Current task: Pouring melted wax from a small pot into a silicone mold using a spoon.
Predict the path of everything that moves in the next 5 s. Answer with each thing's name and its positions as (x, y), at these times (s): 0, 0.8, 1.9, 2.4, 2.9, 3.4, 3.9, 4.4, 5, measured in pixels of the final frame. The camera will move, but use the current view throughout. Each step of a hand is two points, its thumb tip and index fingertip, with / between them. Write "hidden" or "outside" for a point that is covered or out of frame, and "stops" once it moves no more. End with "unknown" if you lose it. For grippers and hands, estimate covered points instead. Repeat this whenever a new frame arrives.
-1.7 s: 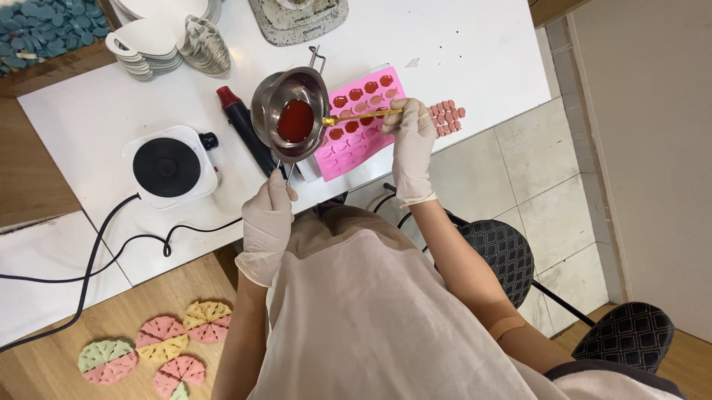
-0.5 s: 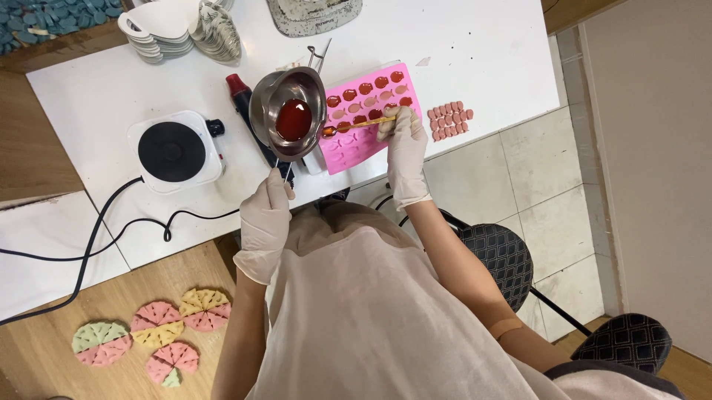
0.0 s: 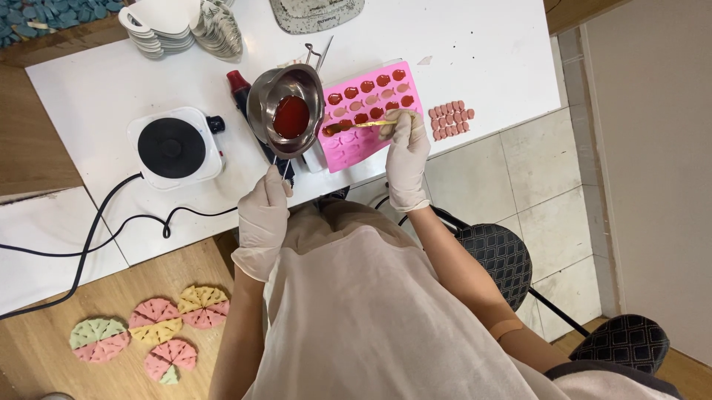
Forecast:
small steel melting pot: (286, 109) (288, 105) (282, 103) (270, 103) (269, 102) (273, 101) (275, 99) (322, 93) (321, 89)
long gold spoon: (363, 124) (347, 106) (356, 108) (355, 108) (354, 107) (358, 105) (373, 102) (365, 99) (372, 101)
left hand: (273, 172)/(287, 191) (275, 170)/(290, 191) (269, 167)/(282, 186) (259, 167)/(275, 187) (257, 167)/(274, 187) (261, 166)/(277, 189) (263, 165)/(277, 186) (302, 157)/(310, 179) (301, 152)/(309, 177)
right hand: (402, 116)/(387, 119) (395, 90)/(377, 96) (402, 92)/(383, 101) (400, 91)/(382, 100) (399, 92)/(383, 97) (404, 88)/(387, 96) (420, 89)/(402, 96) (413, 85)/(396, 90) (420, 87)/(402, 94)

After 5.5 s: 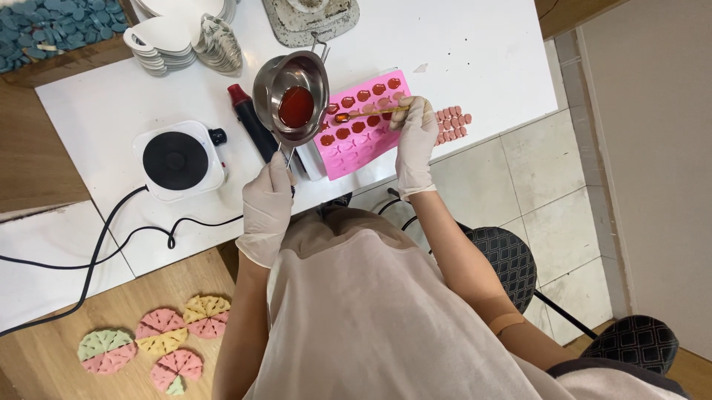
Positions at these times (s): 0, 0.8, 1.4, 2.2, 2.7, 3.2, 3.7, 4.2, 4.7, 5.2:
small steel melting pot: (291, 97) (287, 100) (293, 96) (307, 95) (302, 96) (294, 97) (298, 97) (317, 101) (315, 101) (307, 100)
long gold spoon: (373, 113) (371, 112) (371, 106) (371, 107) (386, 108) (384, 110) (384, 110) (359, 105) (366, 108) (368, 108)
left hand: (277, 158)/(291, 184) (275, 161)/(288, 187) (280, 158)/(294, 185) (291, 158)/(302, 181) (286, 158)/(298, 182) (280, 159)/(293, 185) (283, 160)/(295, 184) (301, 167)/(306, 176) (299, 164)/(304, 181) (291, 163)/(300, 179)
right hand: (419, 98)/(402, 106) (417, 98)/(400, 104) (418, 92)/(401, 99) (418, 92)/(402, 99) (432, 97)/(415, 104) (425, 102)/(410, 105) (415, 106)/(404, 110) (402, 94)/(387, 98) (412, 95)/(395, 100) (416, 94)/(398, 101)

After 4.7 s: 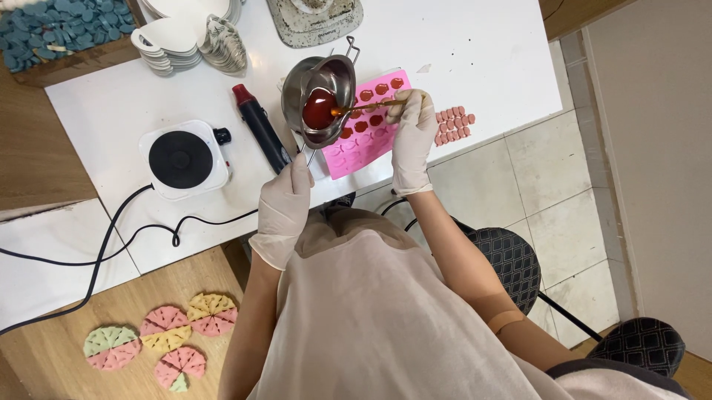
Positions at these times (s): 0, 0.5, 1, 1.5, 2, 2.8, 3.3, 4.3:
small steel melting pot: (318, 100) (311, 98) (295, 96) (296, 97) (297, 97) (300, 98) (299, 97) (324, 93)
long gold spoon: (369, 107) (372, 107) (379, 113) (380, 112) (387, 110) (395, 107) (394, 108) (381, 94)
left hand: (302, 162)/(307, 180) (295, 161)/(303, 177) (281, 159)/(293, 183) (281, 158)/(295, 183) (281, 159)/(292, 182) (284, 159)/(294, 182) (284, 159)/(295, 182) (305, 158)/(309, 166)
right hand: (416, 93)/(399, 99) (419, 93)/(402, 100) (424, 101)/(409, 107) (423, 99)/(407, 105) (430, 97)/(414, 105) (426, 102)/(414, 105) (417, 105)/(408, 107) (432, 81)/(414, 86)

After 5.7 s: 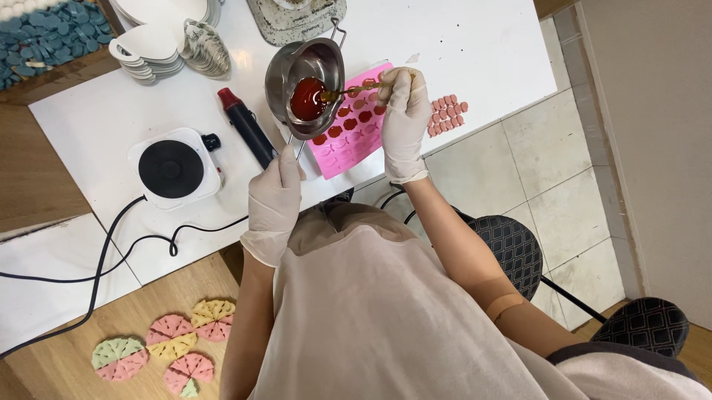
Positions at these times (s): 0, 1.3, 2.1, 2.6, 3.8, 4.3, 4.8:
small steel melting pot: (305, 88) (283, 94) (287, 92) (331, 90) (306, 81) (300, 84) (311, 81)
long gold spoon: (358, 89) (374, 110) (376, 98) (371, 96) (387, 99) (378, 100) (386, 89)
left hand: (290, 153)/(299, 174) (270, 158)/(284, 184) (275, 156)/(290, 184) (310, 153)/(315, 170) (289, 143)/(301, 169) (284, 144)/(296, 170) (294, 141)/(303, 164)
right hand: (404, 75)/(387, 82) (405, 99)/(393, 106) (420, 85)/(404, 92) (411, 86)/(395, 88) (429, 91)/(413, 95) (407, 98)/(398, 100) (434, 78)/(416, 82)

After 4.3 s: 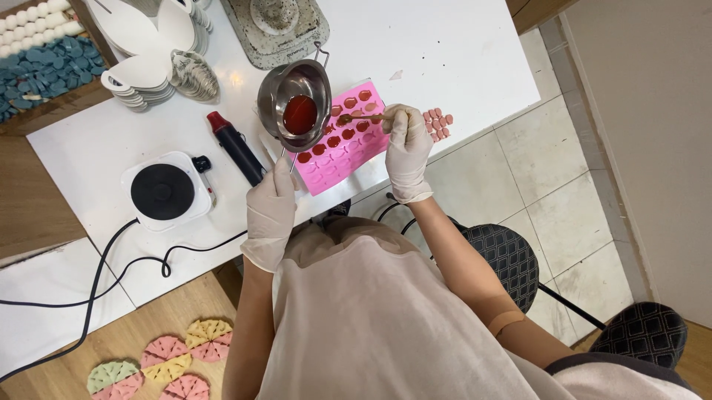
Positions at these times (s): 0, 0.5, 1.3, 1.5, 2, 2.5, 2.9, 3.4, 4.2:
small steel melting pot: (295, 104) (305, 101) (349, 98) (346, 96) (323, 91) (320, 90) (322, 91) (344, 85) (357, 85)
long gold spoon: (372, 117) (379, 105) (384, 109) (391, 109) (392, 110) (390, 112) (396, 107) (385, 98) (405, 106)
left hand: (281, 163)/(294, 187) (290, 160)/(300, 181) (327, 151)/(329, 171) (324, 150)/(325, 169) (302, 145)/(311, 162) (300, 145)/(307, 167) (301, 144)/(310, 167) (320, 141)/(322, 160) (330, 136)/(332, 158)
right hand: (399, 113)/(391, 115) (426, 93)/(409, 97) (428, 98)/(411, 102) (435, 100)/(418, 103) (435, 102)/(418, 105) (424, 106)/(412, 106) (440, 99)/(424, 103) (428, 90)/(411, 93) (450, 100)/(433, 103)

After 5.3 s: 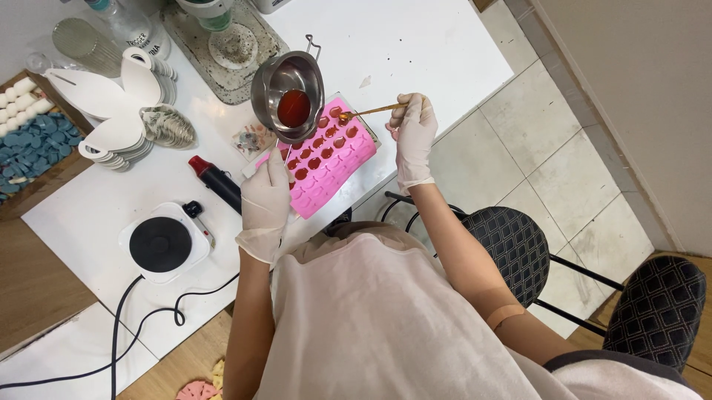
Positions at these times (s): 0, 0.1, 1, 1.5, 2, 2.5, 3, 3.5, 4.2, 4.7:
small steel melting pot: (288, 97) (289, 96) (283, 97) (284, 98) (311, 97) (329, 99) (313, 99) (293, 94) (288, 96) (288, 97)
long gold spoon: (375, 110) (377, 109) (370, 102) (365, 106) (366, 90) (370, 104) (370, 106) (378, 106) (371, 105) (378, 100)
left hand: (276, 155)/(290, 174) (277, 155)/(289, 174) (273, 156)/(289, 176) (274, 157)/(287, 175) (293, 157)/(300, 170) (306, 159)/(311, 161) (295, 155)/(306, 180) (280, 155)/(294, 175) (275, 156)/(289, 178) (274, 155)/(289, 179)
right hand: (416, 95)/(401, 101) (418, 95)/(402, 101) (411, 85)/(395, 90) (385, 98)/(380, 102) (413, 76)/(396, 80) (408, 90)/(392, 95) (415, 91)/(399, 97) (421, 94)/(405, 99) (398, 96)/(387, 100) (417, 86)/(402, 91)

